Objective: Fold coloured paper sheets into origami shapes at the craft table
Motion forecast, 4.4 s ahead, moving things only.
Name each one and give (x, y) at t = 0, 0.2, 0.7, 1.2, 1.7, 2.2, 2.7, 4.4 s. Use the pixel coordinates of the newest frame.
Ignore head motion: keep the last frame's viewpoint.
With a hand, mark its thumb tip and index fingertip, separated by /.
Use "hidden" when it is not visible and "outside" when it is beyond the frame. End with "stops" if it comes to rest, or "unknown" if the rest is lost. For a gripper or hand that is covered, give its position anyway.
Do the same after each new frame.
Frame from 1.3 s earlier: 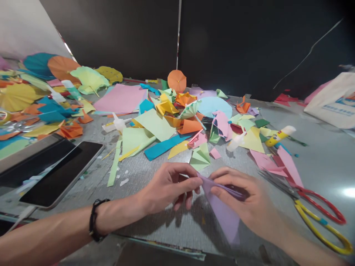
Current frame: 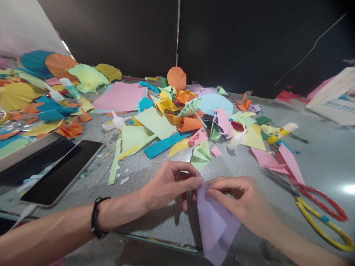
lavender paper sheet: (216, 220) (217, 222) (218, 222) (211, 179) (223, 210) (227, 219) (226, 217) (227, 221)
left hand: (209, 181)/(202, 186) (208, 182)/(201, 186) (207, 182)/(202, 186) (208, 186)/(205, 190) (207, 186)/(200, 199) (211, 188)/(202, 198) (210, 185)/(203, 196) (203, 181)/(200, 196)
right hand: (208, 191)/(204, 199) (207, 192)/(204, 197) (205, 190)/(206, 202) (231, 207)/(212, 185) (202, 186)/(204, 192) (198, 195)/(203, 198) (197, 194)/(206, 197) (199, 192)/(202, 205)

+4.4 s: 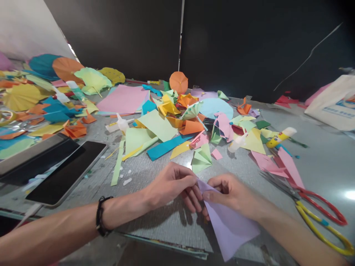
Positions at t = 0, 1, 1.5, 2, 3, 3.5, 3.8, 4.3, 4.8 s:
lavender paper sheet: (229, 222) (229, 224) (230, 222) (231, 226) (238, 231) (234, 230) (233, 225) stops
left hand: (205, 182)/(202, 198) (209, 184)/(201, 195) (209, 181)/(204, 197) (211, 184)/(204, 200) (212, 187)/(204, 198) (212, 186)/(204, 198) (212, 186)/(205, 198) (212, 191)/(202, 198) (211, 191)/(198, 194)
right hand: (201, 193)/(204, 207) (199, 199)/(210, 210) (200, 195)/(206, 209) (201, 201)/(207, 213) (200, 193)/(208, 208) (201, 204)/(206, 206) (203, 204)/(206, 207) (202, 206)/(204, 208) (204, 215)/(205, 213)

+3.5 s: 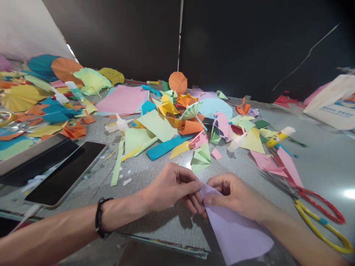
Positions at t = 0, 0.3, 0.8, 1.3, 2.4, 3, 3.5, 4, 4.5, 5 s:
lavender paper sheet: (234, 229) (232, 224) (231, 224) (230, 224) (231, 225) (230, 225) (232, 233) (230, 240) (228, 245) (225, 239)
left hand: (211, 186)/(204, 197) (212, 185)/(205, 198) (212, 190)/(202, 197) (210, 190)/(198, 193) (212, 196)/(199, 202) (212, 196)/(199, 203) (212, 204)/(199, 212) (213, 213)/(201, 217) (215, 227)/(203, 228) (210, 221)/(200, 223)
right hand: (201, 203)/(206, 205) (203, 203)/(205, 206) (202, 205)/(204, 207) (203, 214)/(205, 212) (204, 217)/(201, 212) (203, 214)/(201, 215) (200, 206)/(206, 211) (200, 198)/(208, 209) (198, 200)/(212, 215) (201, 205)/(222, 219)

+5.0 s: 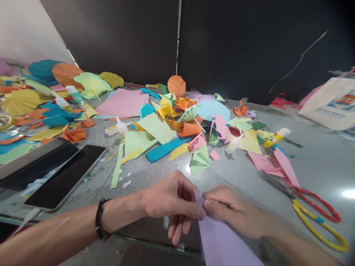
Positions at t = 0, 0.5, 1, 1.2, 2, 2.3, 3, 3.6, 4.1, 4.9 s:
lavender paper sheet: (223, 238) (220, 238) (216, 239) (216, 238) (215, 237) (213, 235) (210, 234) (209, 233) (209, 232) (204, 227)
left hand: (208, 221)/(199, 223) (207, 219)/(201, 221) (206, 232)/(195, 237) (206, 230)/(194, 236) (205, 223)/(197, 226) (204, 222)/(194, 226) (202, 217)/(190, 219) (201, 222)/(192, 222) (198, 220)/(190, 221) (195, 217)/(185, 218)
right hand: (200, 205)/(220, 219) (206, 211)/(226, 221) (207, 211)/(229, 217) (208, 212)/(230, 218) (207, 210)/(230, 215) (209, 216)/(232, 217) (207, 219)/(233, 219) (207, 224)/(233, 221) (209, 221)/(233, 219) (206, 224)/(232, 219)

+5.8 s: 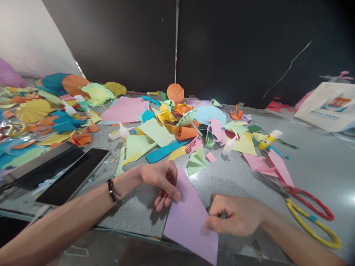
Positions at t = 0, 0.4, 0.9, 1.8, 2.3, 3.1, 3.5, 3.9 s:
lavender paper sheet: (191, 219) (189, 213) (186, 204) (202, 199) (206, 193) stops
left hand: (182, 202)/(173, 205) (179, 197)/(169, 200) (180, 194)/(170, 197) (200, 208)/(195, 205) (202, 216)/(216, 217) (194, 216)/(200, 217) (201, 212)/(212, 218) (203, 215)/(213, 219)
right hand: (204, 229)/(230, 220) (206, 231)/(231, 221) (208, 197)/(224, 201) (194, 194)/(200, 184) (195, 201)/(203, 169) (194, 203)/(197, 169) (196, 200)/(198, 169) (198, 202)/(196, 171)

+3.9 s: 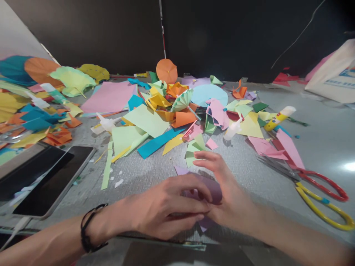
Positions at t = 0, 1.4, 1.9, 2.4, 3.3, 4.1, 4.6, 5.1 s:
left hand: (205, 220)/(217, 224) (208, 233)/(226, 215) (210, 241)/(228, 210) (209, 252)/(227, 207) (210, 263)/(226, 209) outside/(225, 214) (203, 214)/(210, 216) (204, 228)/(221, 218)

